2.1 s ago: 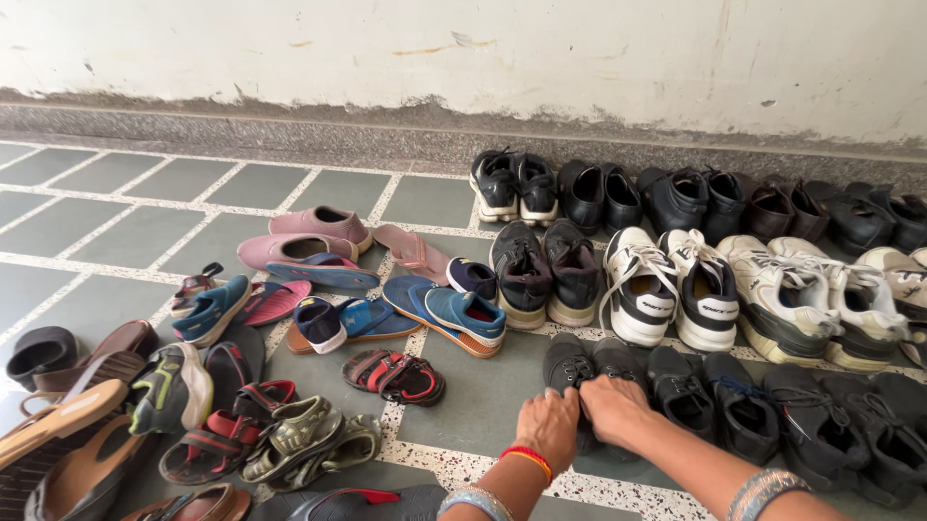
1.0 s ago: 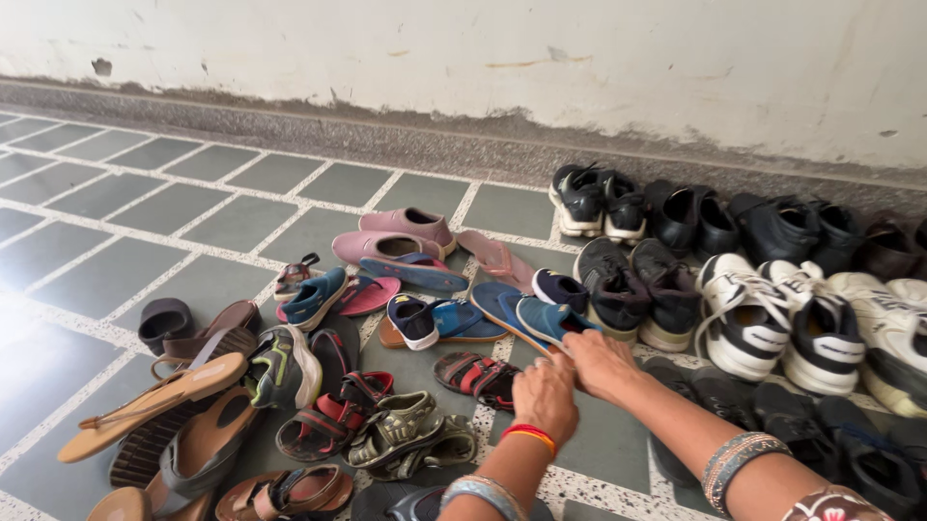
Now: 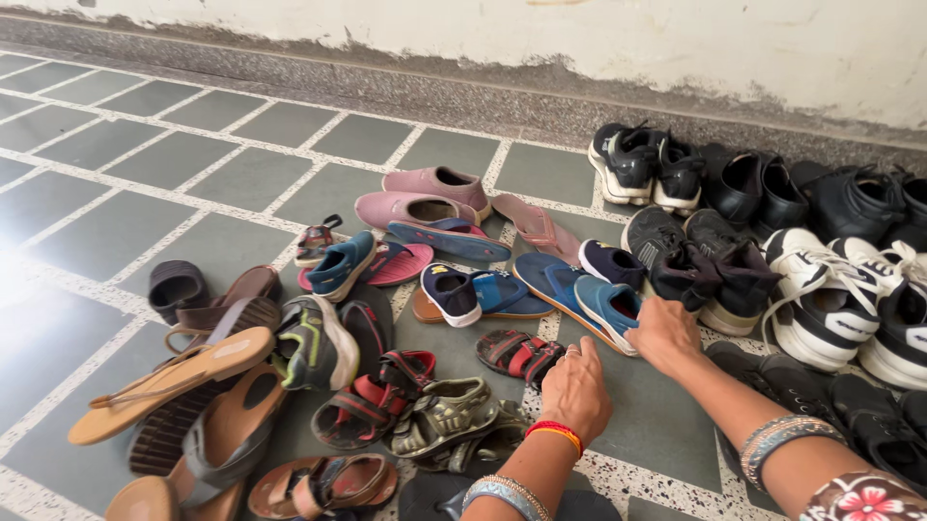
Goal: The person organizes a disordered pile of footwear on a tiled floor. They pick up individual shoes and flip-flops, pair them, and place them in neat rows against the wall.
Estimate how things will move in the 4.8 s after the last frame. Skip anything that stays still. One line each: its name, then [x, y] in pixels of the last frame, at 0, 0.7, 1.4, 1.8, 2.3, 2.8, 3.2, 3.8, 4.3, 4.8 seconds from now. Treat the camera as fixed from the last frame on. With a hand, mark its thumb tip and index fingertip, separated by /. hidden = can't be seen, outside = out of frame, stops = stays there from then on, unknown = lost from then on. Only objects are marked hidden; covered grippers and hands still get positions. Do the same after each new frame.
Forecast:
teal slip-on child's shoe: [610, 311] [604, 309] [734, 348] [741, 390] [722, 391] [674, 382] [680, 384] [677, 375] stops
left hand: [593, 387]/[586, 359] [571, 377]/[559, 343] [788, 457]/[743, 401] [786, 490]/[761, 435] [748, 487]/[730, 446] [674, 471]/[664, 431] [683, 469]/[667, 436] [567, 421]/[568, 400] outside/[358, 460] outside
right hand: [629, 335]/[644, 324] [600, 326]/[626, 312] [778, 410]/[793, 405] [802, 464]/[816, 453] [768, 445]/[788, 438] [693, 422]/[704, 417] [674, 425]/[693, 423] [572, 406]/[581, 388] [356, 423]/[378, 422] outside

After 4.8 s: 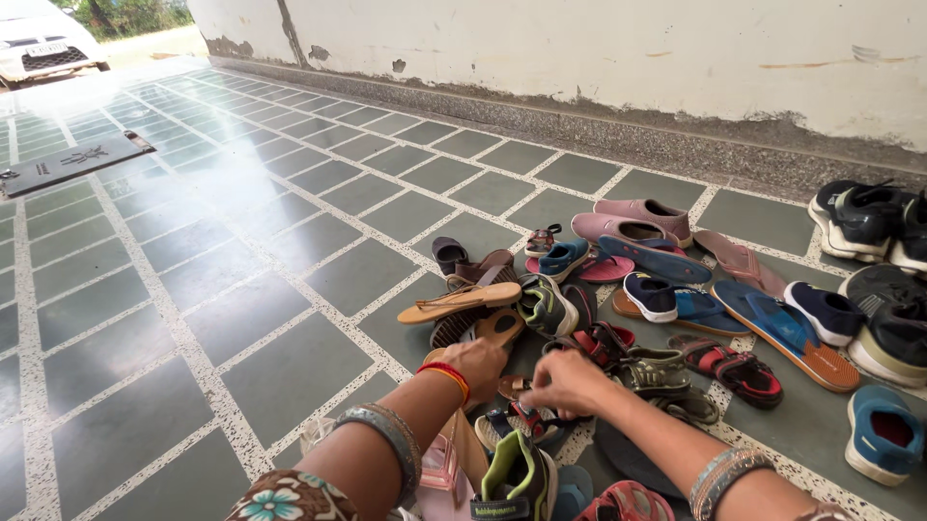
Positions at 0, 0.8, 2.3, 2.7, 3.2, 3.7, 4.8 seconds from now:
teal slip-on child's shoe: [563, 259] [563, 259] [563, 259] [575, 244] [576, 250] [582, 236] [818, 258]
left hand: [487, 386]/[490, 373] [470, 420]/[471, 406] [556, 267]/[555, 262] [556, 278]/[552, 263] [544, 284]/[539, 272] [557, 272]/[551, 261] [803, 327]/[814, 304]
right hand: [525, 402]/[543, 395] [494, 411]/[509, 416] [579, 272]/[576, 264] [559, 272]/[568, 256] [570, 278]/[573, 266] [584, 260]/[594, 256] [824, 308]/[839, 297]

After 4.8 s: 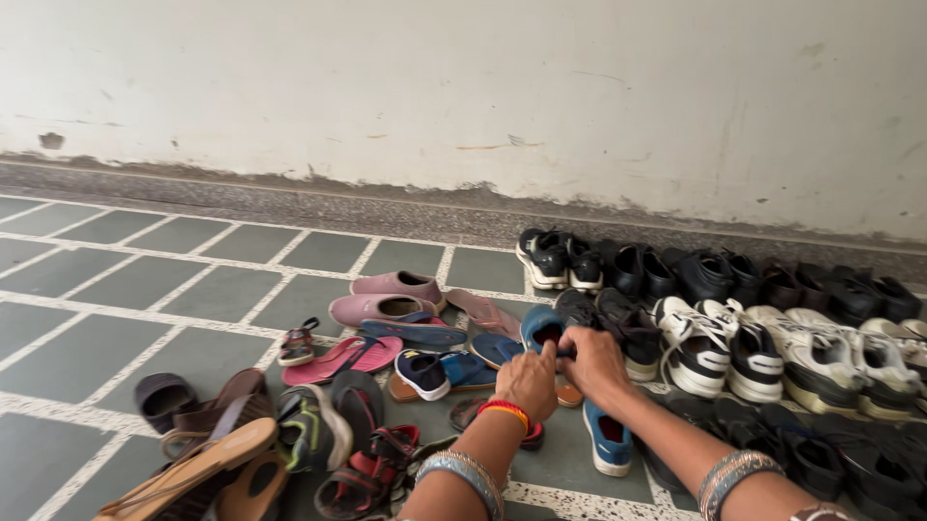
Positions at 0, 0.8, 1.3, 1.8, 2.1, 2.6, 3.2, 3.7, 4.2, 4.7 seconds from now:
teal slip-on child's shoe: [542, 329] [574, 417] [576, 417] [579, 445] stops
navy child's shoe with white sole and yellow logo: [556, 333] [556, 333] [556, 333] [556, 333] [556, 333] [556, 333] [564, 326] [496, 312] [375, 362] [374, 390]
blue flip-flop with orange heel: [507, 356] [507, 356] [507, 356] [528, 351] [522, 347] [498, 353] [518, 359] [500, 381] stops
red and black child's sandal: [479, 417] [479, 417] [479, 417] [499, 405] [450, 399] [427, 403] stops
left hand: [547, 381]/[548, 356] [582, 462]/[579, 444] [576, 443]/[570, 430] [546, 440]/[548, 425] [500, 424]/[500, 410] [478, 417]/[474, 407] [518, 424]/[523, 392] [509, 433]/[503, 399] [473, 427]/[466, 413] [442, 458]/[423, 425]
right hand: [556, 360]/[562, 347] [588, 436]/[599, 436] [604, 449]/[602, 438] [552, 391]/[559, 357] [540, 374]/[544, 352] [499, 385]/[506, 356] [564, 364]/[565, 343] [505, 343]/[498, 329] [402, 386]/[387, 382] [395, 405]/[385, 379]

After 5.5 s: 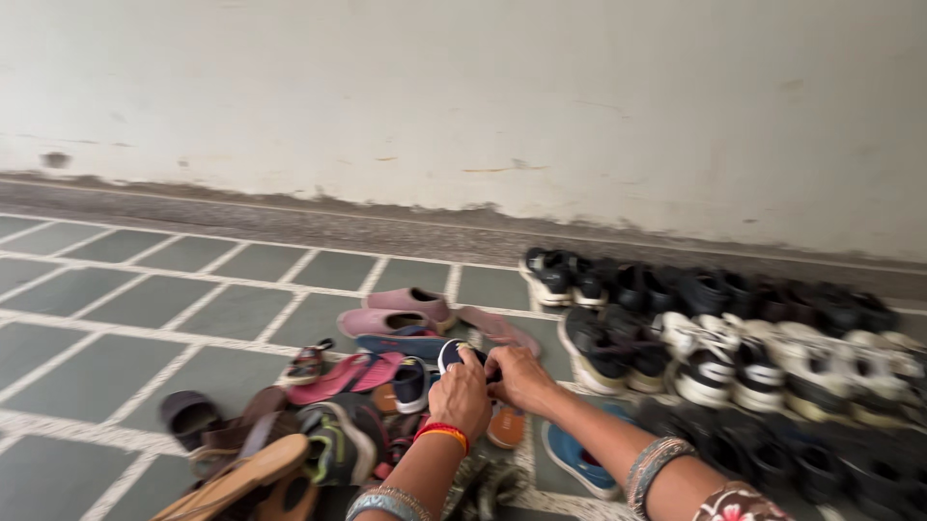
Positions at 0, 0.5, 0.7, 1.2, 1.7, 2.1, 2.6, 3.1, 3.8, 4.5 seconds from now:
teal slip-on child's shoe: [579, 457] [579, 457] [579, 457] [583, 432] [589, 415] [590, 412] [591, 421] stops
navy child's shoe with white sole and yellow logo: [461, 357] [610, 390] [639, 400] [653, 398] [667, 400] [670, 428] [649, 505] [643, 520] [637, 497] [637, 497]
left hand: [482, 394]/[457, 349] [586, 430]/[567, 401] [601, 456]/[576, 435] [623, 479]/[579, 419] [613, 448]/[582, 400] [608, 464]/[591, 414] [634, 519]/[620, 474] outside/[618, 492] [561, 468]/[550, 436] [439, 406]/[418, 399]
right hand: [485, 390]/[490, 373] [629, 412]/[638, 395] [656, 421]/[665, 409] [669, 419]/[678, 410] [684, 424]/[692, 415] [688, 456]/[697, 446] outside/[671, 516] outside [595, 476]/[607, 453] [441, 405]/[442, 380]

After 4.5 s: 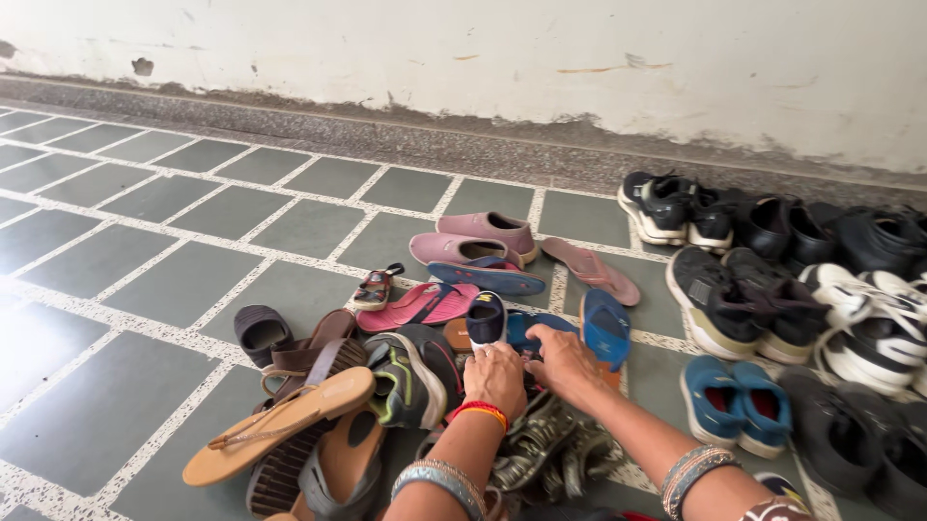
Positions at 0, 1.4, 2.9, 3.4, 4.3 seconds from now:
navy child's shoe with white sole and yellow logo: [781, 491] hidden outside outside outside
navy child's shoe with white sole and yellow logo: [487, 320] [566, 289] [755, 510] [762, 511] outside
left hand: [525, 364]/[499, 351] [566, 367]/[540, 314] outside outside/[744, 520] [771, 511]/[741, 461]
right hand: [529, 366]/[531, 335] [574, 340]/[590, 330] outside outside [822, 520]/[833, 500]

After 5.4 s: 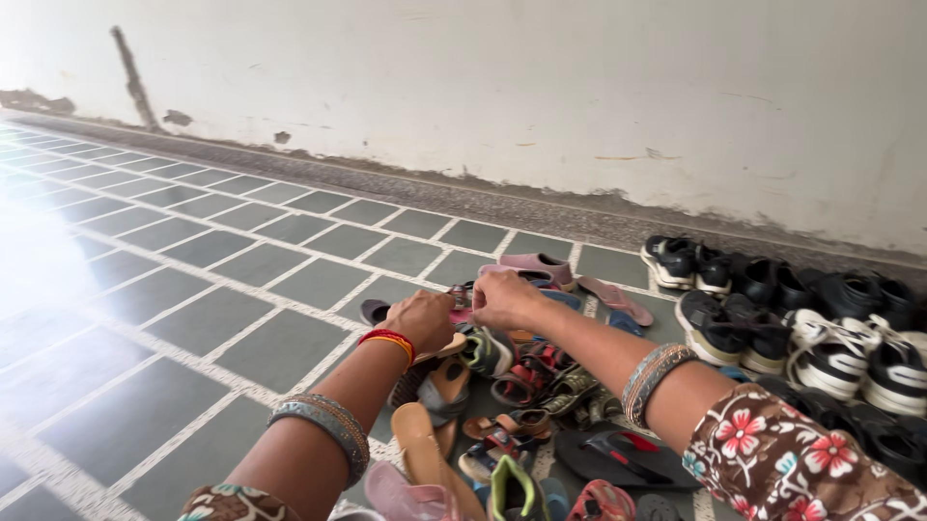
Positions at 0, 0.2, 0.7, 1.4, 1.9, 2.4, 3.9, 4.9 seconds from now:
grey sneaker with lime green lining: [516, 493] [516, 493] [516, 493] [509, 513] [515, 439] [600, 364] [851, 397] outside
left hand: [446, 325]/[446, 311] [415, 331]/[413, 320] [414, 389]/[416, 379] [447, 392]/[449, 383] [479, 376]/[481, 366] [582, 336]/[558, 337] [890, 437]/[855, 424] outside
right hand: [470, 322]/[483, 313] [436, 322]/[444, 310] [481, 434]/[483, 417] [509, 476]/[503, 474] [545, 394]/[547, 394] [632, 339]/[646, 350] [917, 431]/[915, 435] outside

